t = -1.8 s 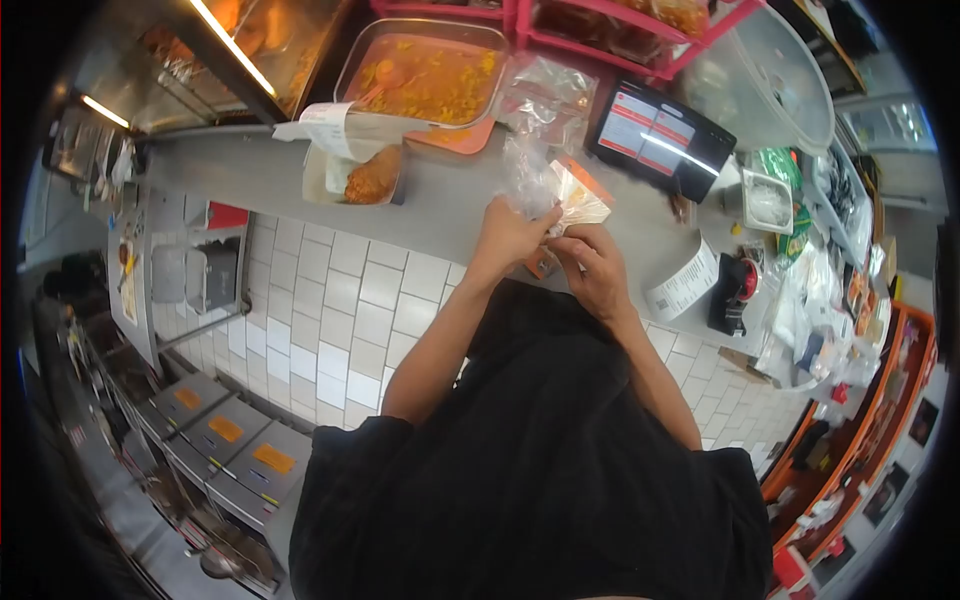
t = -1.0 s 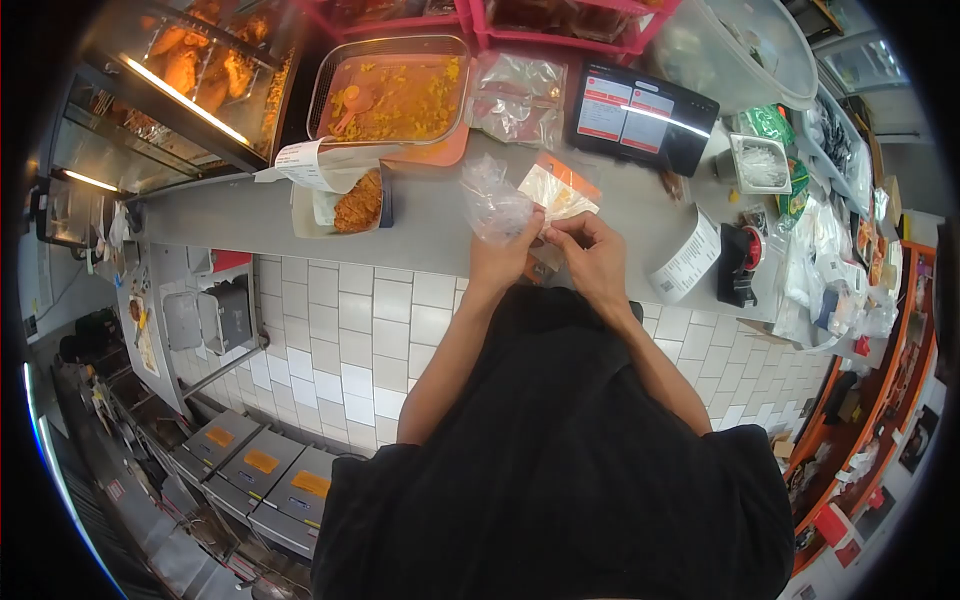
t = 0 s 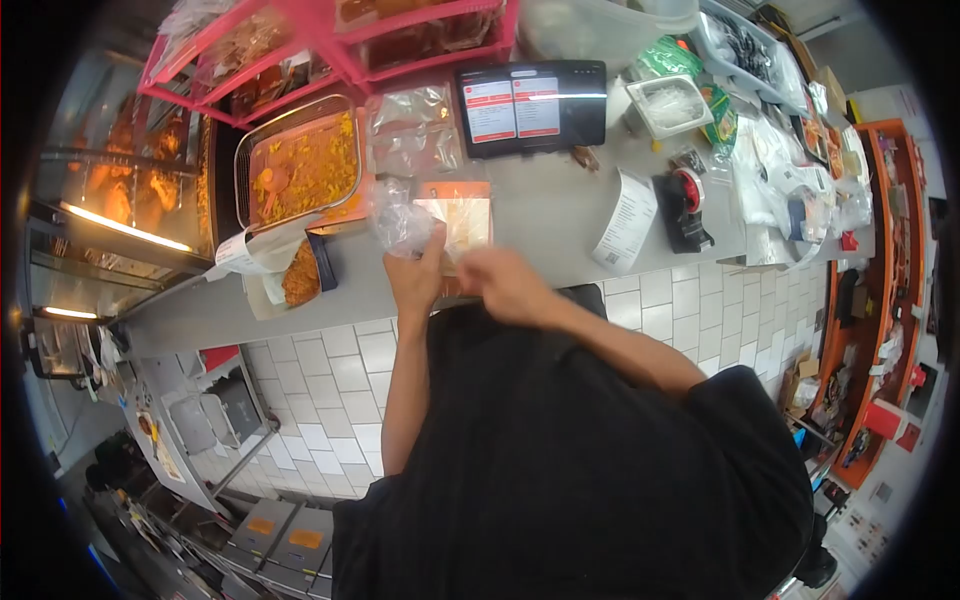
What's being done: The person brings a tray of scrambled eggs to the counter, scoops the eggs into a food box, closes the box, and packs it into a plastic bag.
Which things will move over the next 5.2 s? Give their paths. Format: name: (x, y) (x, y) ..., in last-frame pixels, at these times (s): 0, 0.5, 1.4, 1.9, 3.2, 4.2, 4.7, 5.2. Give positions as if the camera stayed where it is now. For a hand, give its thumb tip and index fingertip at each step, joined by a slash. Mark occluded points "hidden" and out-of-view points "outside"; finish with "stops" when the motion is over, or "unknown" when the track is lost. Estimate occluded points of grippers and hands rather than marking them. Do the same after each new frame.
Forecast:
orange food box in clear plastic bag: (451, 228) (443, 226) (443, 226) (443, 226) (446, 224) (651, 345) (811, 444) (853, 328)
white printed receipt: (626, 220) (612, 215) (691, 304) (714, 306) (450, 278) (667, 393) (814, 461) (856, 343)
left hand: (442, 228)/(436, 229) (554, 305)/(532, 297) (682, 317)/(689, 299) (705, 271)/(681, 263) (406, 258)/(400, 249) (570, 295)/(588, 292) (791, 395)/(780, 390) (811, 290)/(800, 296)
right hand: (475, 282)/(472, 279) (624, 229)/(631, 222) (736, 259)/(731, 262) (730, 322)/(726, 326) (491, 250)/(503, 250) (713, 225)/(698, 231) (851, 382)/(846, 379) (867, 304)/(862, 296)

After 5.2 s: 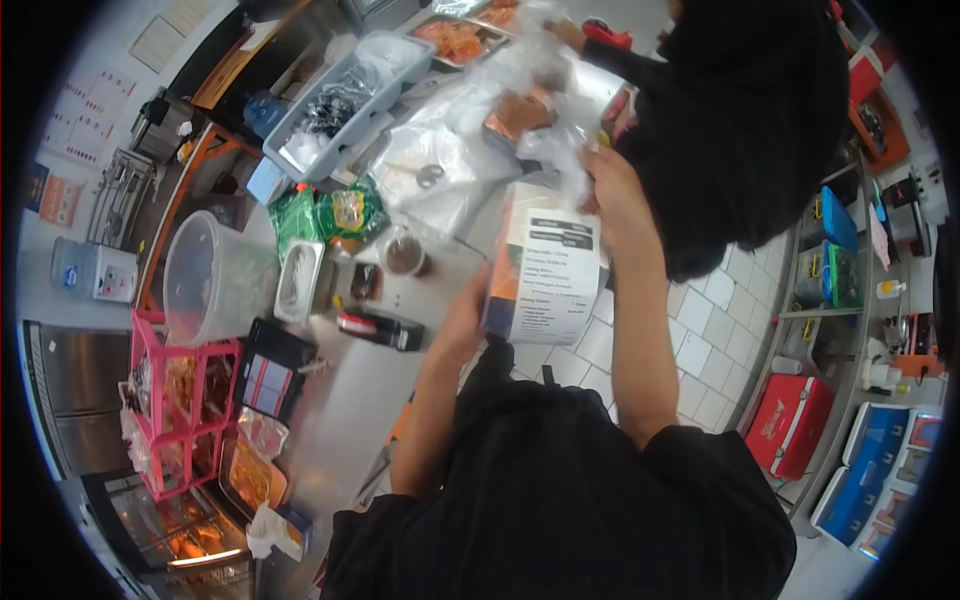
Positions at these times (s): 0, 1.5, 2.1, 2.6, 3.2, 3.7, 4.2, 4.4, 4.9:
orange food box in clear plastic bag: (540, 255) (354, 241) (354, 241) hidden hidden hidden hidden hidden hidden
white printed receipt: (557, 276) (351, 233) (351, 233) hidden hidden hidden hidden hidden hidden
left hand: (482, 266)/(509, 263) (291, 415)/(266, 419) (294, 420)/(266, 423) (333, 474)/(310, 475) (500, 513)/(506, 512) (500, 575)/(505, 569) outside outside outside
right hand: (583, 141)/(564, 146) (563, 132)/(574, 126) (469, 226)/(486, 207) (351, 310)/(348, 298) (333, 417)/(329, 416) (341, 591)/(341, 591) outside outside (330, 557)/(329, 550)

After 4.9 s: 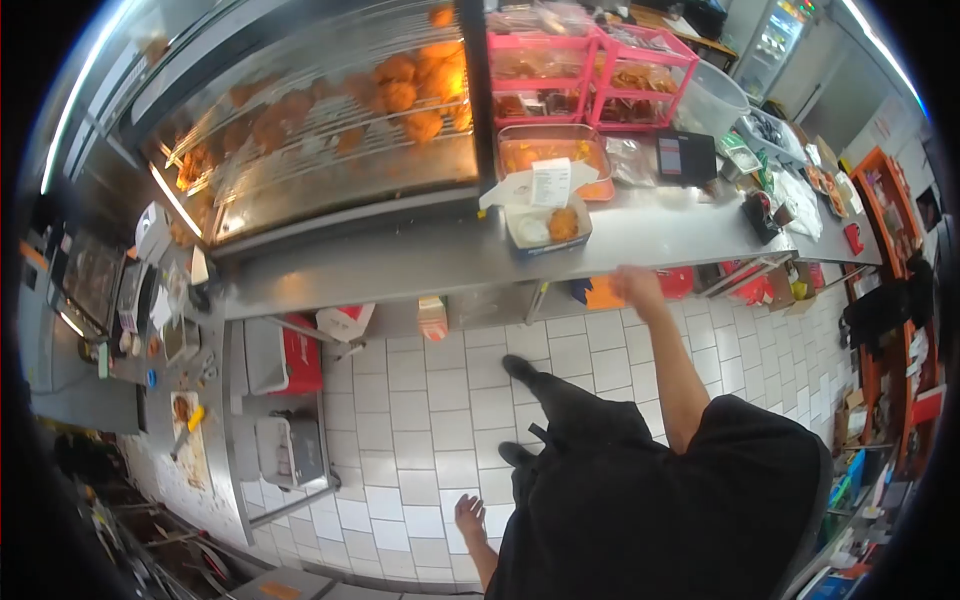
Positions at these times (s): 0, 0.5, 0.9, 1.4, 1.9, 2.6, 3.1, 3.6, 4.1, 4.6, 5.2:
pink tray with wire basket of egg scraps: (552, 156) (546, 163) (562, 130) (625, 99) (482, 214) (232, 547) (181, 569) (145, 540) (124, 503) (109, 485) (98, 469)
small orange scoop: (525, 162) (525, 162) (532, 136) (597, 98) (453, 215) (256, 557) (204, 577) (160, 550) (111, 494) (100, 469) (87, 429)
left hand: (467, 501)/(464, 495) (526, 457)/(518, 455) (531, 442)/(529, 439) (477, 338)/(480, 339) (355, 340)/(366, 318) (254, 598)/(255, 585) (206, 599)/(205, 596) (161, 566)/(162, 562) (133, 528)/(135, 524) (117, 506)/(119, 503) (102, 484)/(105, 484)
right hand: (624, 269)/(617, 267) (598, 186)/(595, 191) (626, 166)/(615, 166) (697, 139)/(687, 137) (582, 223)/(575, 210) (230, 488)/(234, 487) (129, 530)/(129, 527) (151, 558)/(143, 549) (98, 498)/(100, 495) (94, 479)/(89, 468) (86, 439)/(87, 438)

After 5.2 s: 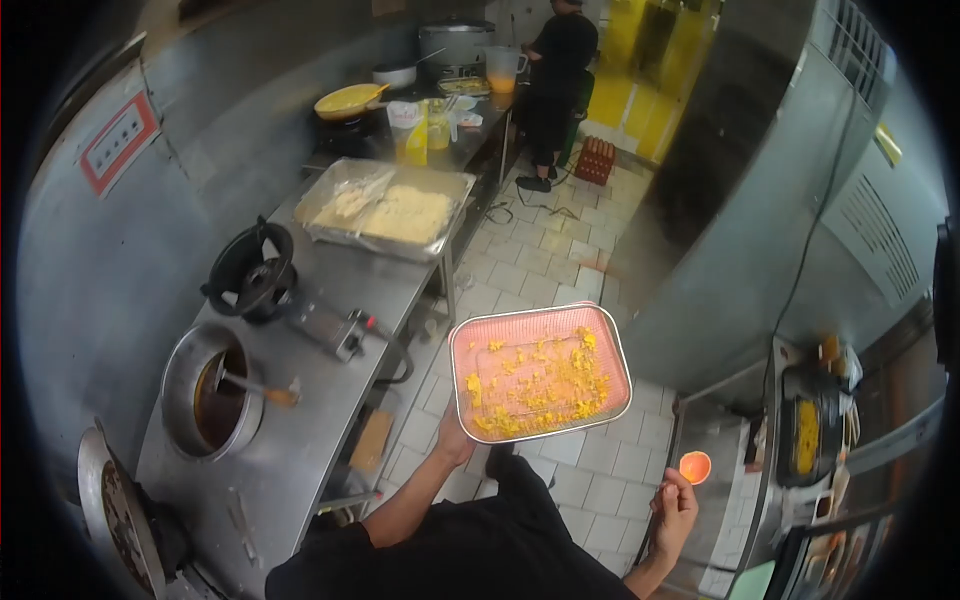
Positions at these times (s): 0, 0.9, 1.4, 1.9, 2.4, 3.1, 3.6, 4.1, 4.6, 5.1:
pink tray with wire basket of egg scraps: (540, 374) (515, 133) (484, 114) (475, 114) stops
small orange scoop: (694, 468) (601, 119) (528, 113) (506, 103) (515, 91) (454, 95) (385, 76) (359, 97) (360, 118) (362, 114)
orange spatula: (374, 94) (374, 94) (374, 94) (374, 94) (374, 94) (374, 94) (374, 94) (362, 99) (361, 71) (372, 84)
left hand: (473, 401)/(478, 383) (489, 144)/(491, 145) (470, 117)/(469, 122) (457, 115)/(448, 123) (467, 125)/(469, 130) (461, 90)/(464, 96) (394, 75)/(403, 77) (379, 96)/(367, 99) (382, 115)/(372, 121) (383, 114)/(377, 118)
right hand: (671, 485)/(669, 473) (592, 125)/(592, 128) (527, 114)/(524, 120) (504, 105)/(501, 109) (512, 98)/(510, 98) (467, 94)/(465, 95) (403, 59)/(403, 59) (369, 93)/(368, 93) (361, 53)/(361, 58) (376, 72)/(375, 73)

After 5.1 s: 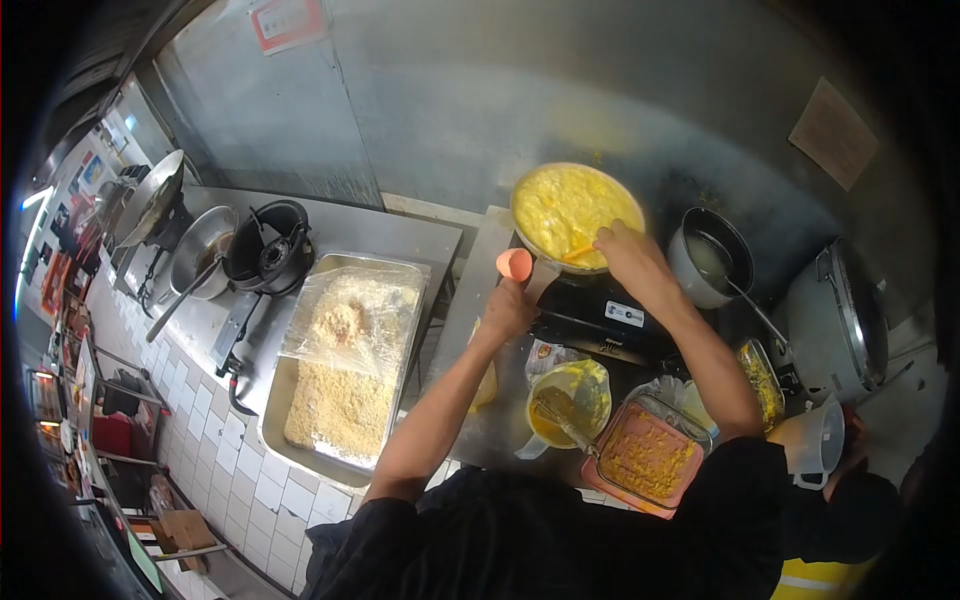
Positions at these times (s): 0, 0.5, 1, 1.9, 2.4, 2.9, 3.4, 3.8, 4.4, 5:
orange spatula: (581, 252) (590, 198) (613, 211) (590, 196) (607, 236) (589, 237) (611, 187) (604, 241) (592, 205) hidden
right hand: (607, 245)/(609, 244) (614, 194)/(618, 198) (661, 191)/(657, 194) (611, 190)/(615, 190) (636, 205)/(637, 205) (603, 234)/(601, 233) (642, 158)/(642, 161) (636, 225)/(639, 226) (599, 213)/(602, 209) (576, 232)/(578, 230)

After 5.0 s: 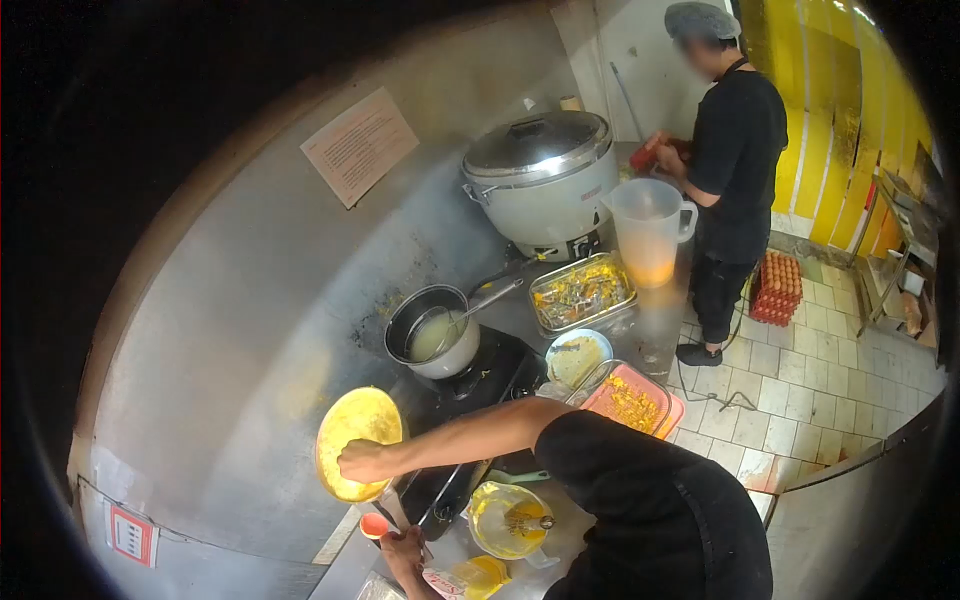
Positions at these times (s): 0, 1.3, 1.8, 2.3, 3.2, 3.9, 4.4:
orange spatula: hidden (352, 452) (379, 447) (341, 426) (360, 414) (358, 441) (362, 445)
frying pan of scrambled eggs: (360, 442) (352, 458) stops
right hand: (359, 471)/(359, 468) (355, 421)/(359, 420) (385, 437)/(385, 434) (332, 398)/(336, 398) (367, 386)/(365, 386) (360, 417)/(358, 420) (359, 408)/(355, 415)

